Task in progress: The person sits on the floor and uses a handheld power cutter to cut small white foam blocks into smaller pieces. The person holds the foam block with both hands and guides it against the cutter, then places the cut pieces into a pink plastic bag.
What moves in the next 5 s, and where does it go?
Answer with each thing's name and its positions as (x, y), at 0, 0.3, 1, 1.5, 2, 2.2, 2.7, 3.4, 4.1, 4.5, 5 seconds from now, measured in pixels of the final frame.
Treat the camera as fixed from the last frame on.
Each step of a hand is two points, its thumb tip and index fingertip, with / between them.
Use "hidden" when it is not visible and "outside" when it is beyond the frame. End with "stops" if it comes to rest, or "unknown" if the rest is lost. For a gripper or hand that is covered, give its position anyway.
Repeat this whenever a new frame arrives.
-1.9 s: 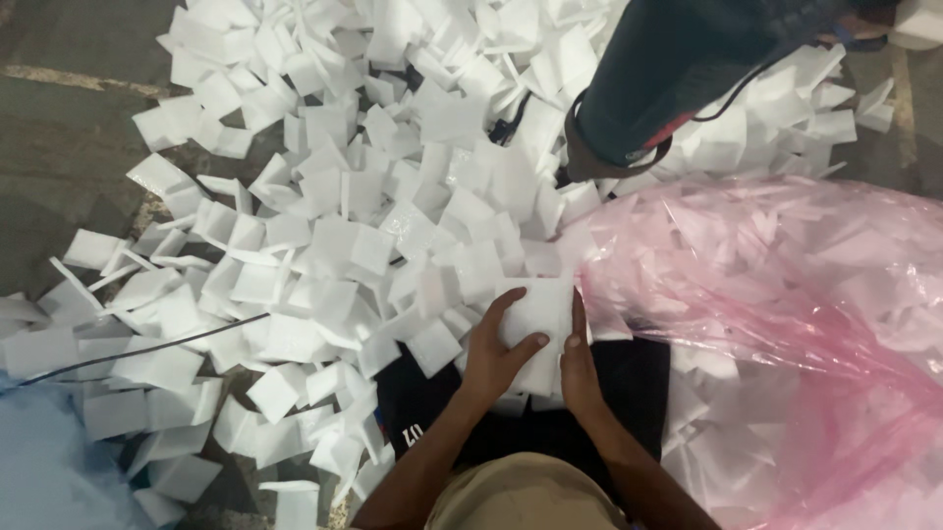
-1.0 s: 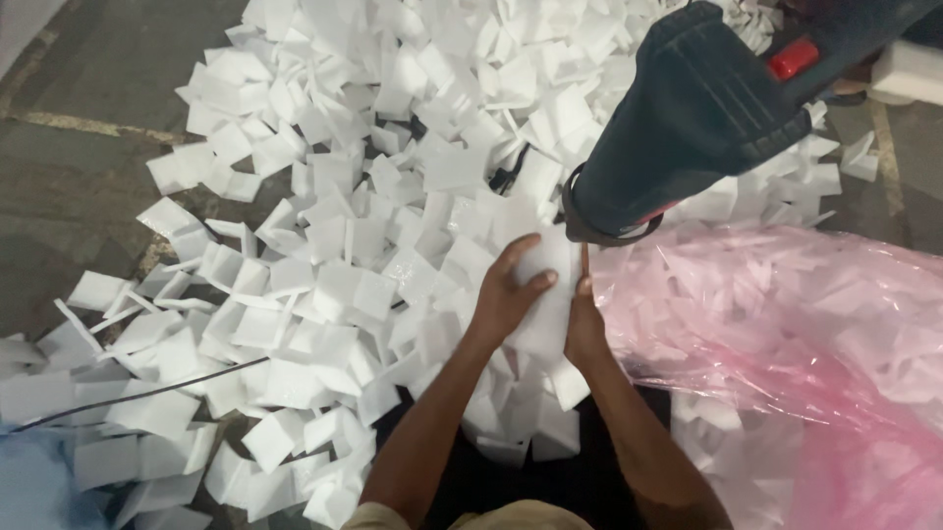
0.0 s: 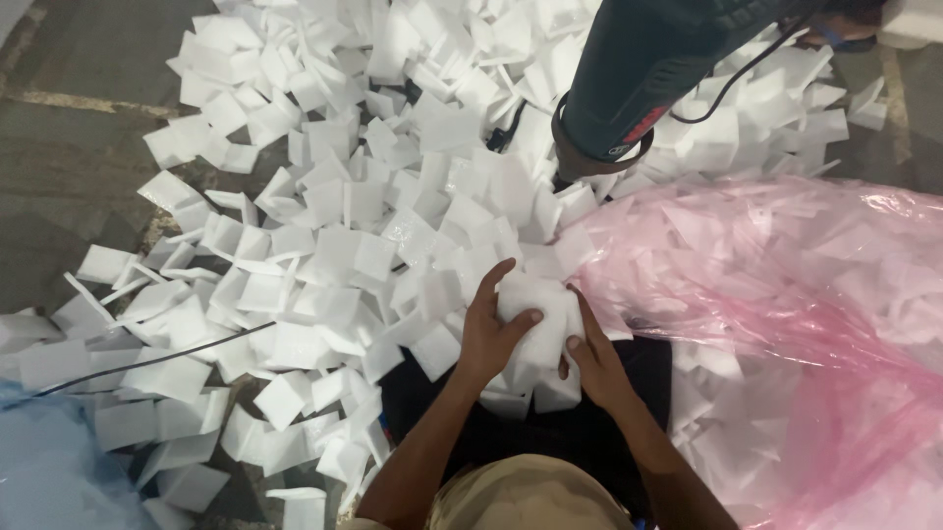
white folded foam piece: (535, 318) (530, 304) (534, 190) (533, 291) hidden hidden hidden hidden hidden hidden hidden
white folded foam piece: hidden hidden hidden (561, 374) (561, 374) (561, 374) (572, 361) (522, 339) (526, 249) (524, 246) (519, 312)
left hand: (538, 316)/(514, 262) (529, 289)/(507, 248) (533, 171)/(503, 142) (535, 284)/(513, 246) (538, 352)/(532, 328) (535, 354)/(530, 334) (540, 370)/(534, 342) (531, 349)/(508, 303) (533, 230)/(516, 200) (540, 229)/(517, 195) (535, 346)/(515, 282)
right hand: (567, 337)/(572, 292) (569, 308)/(551, 285) (591, 188)/(551, 223) (553, 319)/(576, 267) (918, 390)/(922, 380) (819, 358)/(802, 349) (702, 381)/(729, 367) (566, 348)/(569, 298) (584, 232)/(550, 225) (573, 227)/(566, 201) (534, 354)/(570, 290)

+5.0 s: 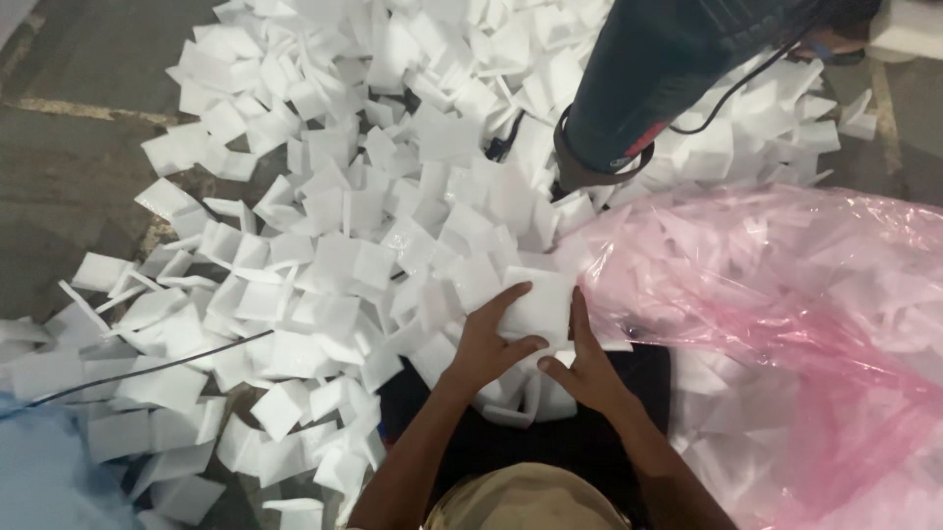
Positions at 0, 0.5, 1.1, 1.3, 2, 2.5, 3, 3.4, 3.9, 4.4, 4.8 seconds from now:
white folded foam piece: (538, 309) (540, 313) (545, 195) (540, 179) (569, 336) hidden hidden hidden hidden hidden hidden
white folded foam piece: hidden hidden hidden hidden hidden hidden hidden (557, 319) (534, 334) (542, 266) (542, 249)
flat white foam square: hidden hidden hidden hidden hidden hidden hidden (638, 340) (566, 319) (571, 244) (575, 228)
left hand: (548, 345)/(527, 282) (545, 308)/(520, 261) (546, 185)/(518, 155) (546, 171)/(516, 143) (571, 345)/(548, 304) (480, 285)/(471, 271) (513, 302)/(505, 290) (533, 329)/(535, 312) (543, 347)/(524, 303) (543, 254)/(530, 222) (553, 227)/(538, 195)
right hand: (544, 354)/(581, 290) (568, 331)/(575, 288) (590, 204)/(564, 204) (592, 191)/(560, 198) (587, 363)/(600, 321) (916, 420)/(903, 405) (689, 369)/(705, 353) (655, 358)/(660, 326) (578, 340)/(572, 306) (584, 262)/(570, 239) (584, 234)/(566, 218)

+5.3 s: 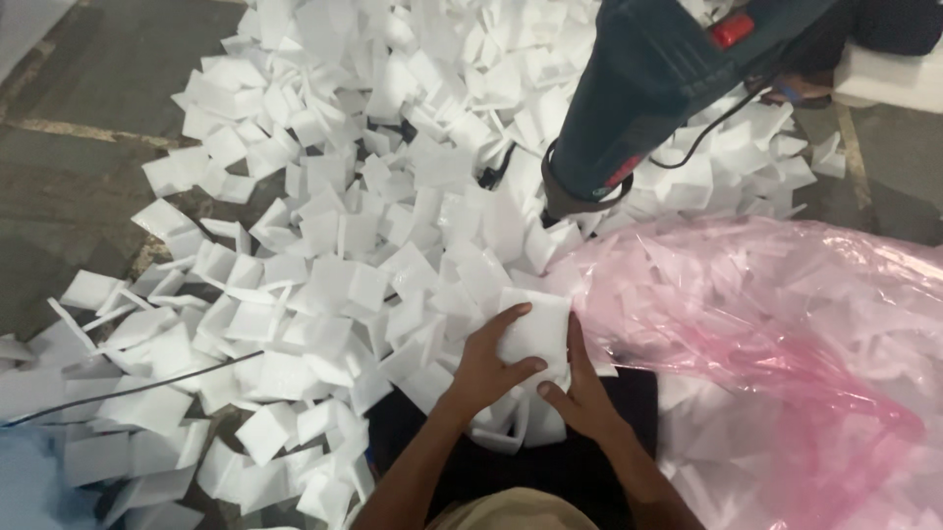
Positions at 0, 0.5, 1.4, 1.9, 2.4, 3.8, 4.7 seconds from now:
white folded foam piece: (533, 336) (531, 352) (533, 231) (545, 342) hidden hidden hidden
flat white foam square: (564, 336) (565, 348) (563, 242) hidden hidden hidden hidden
left hand: (546, 366)/(528, 305) (541, 337)/(519, 293) (535, 210)/(514, 195) (546, 338)/(534, 315) (526, 467)/(520, 423) (485, 411)/(481, 387) (471, 382)/(459, 366)
right hand: (547, 378)/(574, 317) (561, 365)/(570, 322) (576, 231)/(550, 235) (557, 377)/(580, 323) (862, 493)/(830, 472) (750, 476)/(758, 464) (633, 457)/(645, 443)

